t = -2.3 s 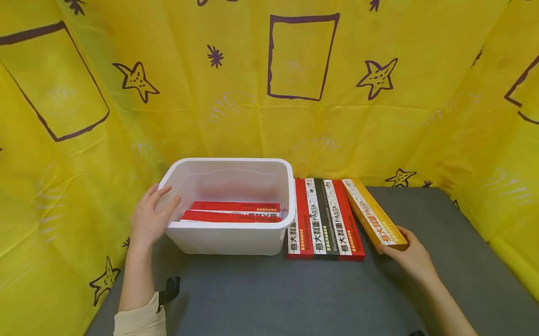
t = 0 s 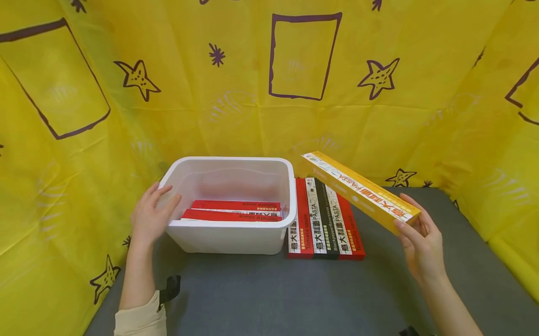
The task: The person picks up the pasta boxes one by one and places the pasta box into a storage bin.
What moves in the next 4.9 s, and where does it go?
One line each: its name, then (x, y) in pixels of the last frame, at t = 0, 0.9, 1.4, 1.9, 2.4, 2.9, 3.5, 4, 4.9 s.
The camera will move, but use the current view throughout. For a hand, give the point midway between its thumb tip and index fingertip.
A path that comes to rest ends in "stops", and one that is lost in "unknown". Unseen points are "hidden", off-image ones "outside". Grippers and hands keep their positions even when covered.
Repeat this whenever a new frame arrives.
yellow pasta box: (360, 190) (300, 197) (288, 197) (279, 197) (270, 197) (266, 195) (262, 194) (245, 191) (234, 203)
right hand: (398, 209) (343, 206) (330, 194) (317, 190) (308, 191) (302, 187) (290, 185) (277, 180) (300, 190)

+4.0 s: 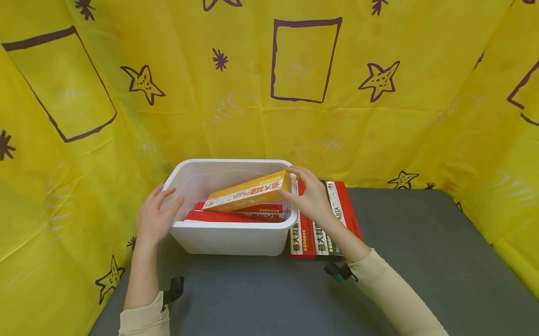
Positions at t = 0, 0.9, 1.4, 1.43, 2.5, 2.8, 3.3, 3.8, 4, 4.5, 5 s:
yellow pasta box: (248, 192) (237, 204) stops
right hand: (279, 181) (301, 191) (321, 207) (322, 208) (348, 235) (351, 239) stops

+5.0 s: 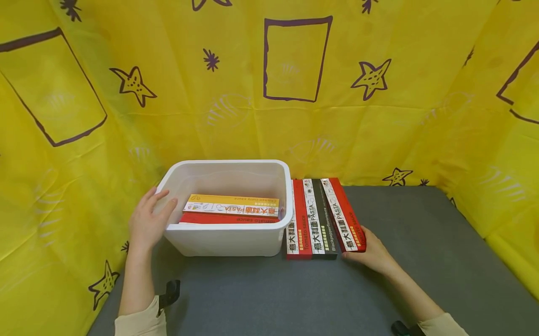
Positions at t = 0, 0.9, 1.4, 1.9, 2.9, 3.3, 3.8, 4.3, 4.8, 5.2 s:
red pasta box: (343, 215) (346, 214) (350, 211) (355, 210) (362, 204) (353, 196) (329, 191) (295, 205) (283, 205) (276, 202)
right hand: (347, 240) (355, 240) (362, 231) (368, 224) (381, 215) (383, 209) (371, 205) (345, 204) (336, 201) (333, 194)

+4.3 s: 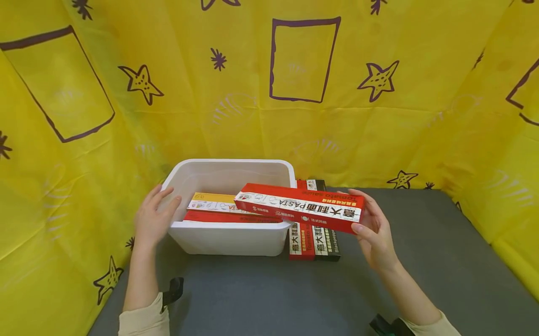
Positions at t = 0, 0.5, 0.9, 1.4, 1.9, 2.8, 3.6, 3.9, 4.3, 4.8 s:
red pasta box: (299, 205) (286, 205) (279, 202) (270, 203) (247, 207) (231, 214) stops
black pasta box: (324, 238) (324, 238) (324, 238) (324, 238) (324, 238) (324, 238) (324, 238) (324, 238) (324, 238) (321, 213)
right hand: (349, 206) (340, 202) (337, 195) (323, 191) (303, 198) (306, 209) (324, 217) (328, 223) (328, 230) (324, 237)

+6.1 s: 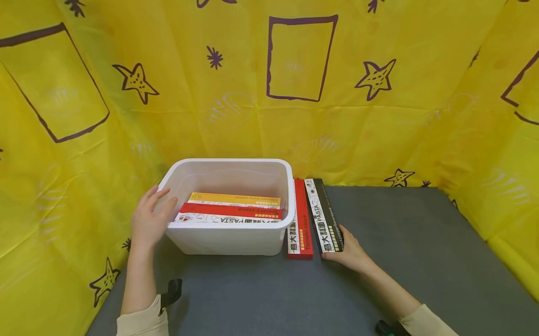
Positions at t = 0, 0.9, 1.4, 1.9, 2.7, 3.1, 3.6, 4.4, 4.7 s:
black pasta box: (324, 216) (325, 217) (329, 215) (334, 214) (341, 211) (347, 206) (343, 189) (301, 194) (292, 194)
right hand: (329, 242) (330, 243) (337, 239) (342, 232) (355, 223) (366, 217) (377, 205) (340, 204) (327, 200)

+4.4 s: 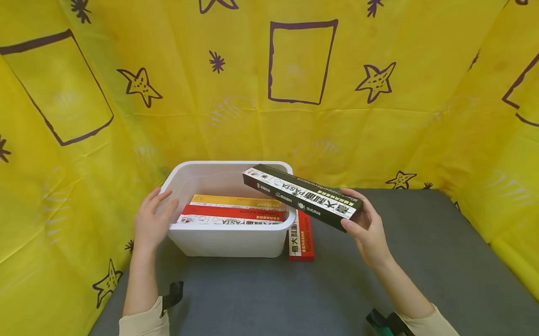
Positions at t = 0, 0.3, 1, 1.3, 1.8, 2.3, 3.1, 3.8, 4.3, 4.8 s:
black pasta box: (302, 196) (293, 195) (275, 195) (270, 194) (262, 193) (254, 191) (234, 197) stops
right hand: (340, 206) (327, 201) (317, 192) (308, 189) (297, 188) (293, 187) (284, 190) (311, 214) (306, 231) (303, 236)

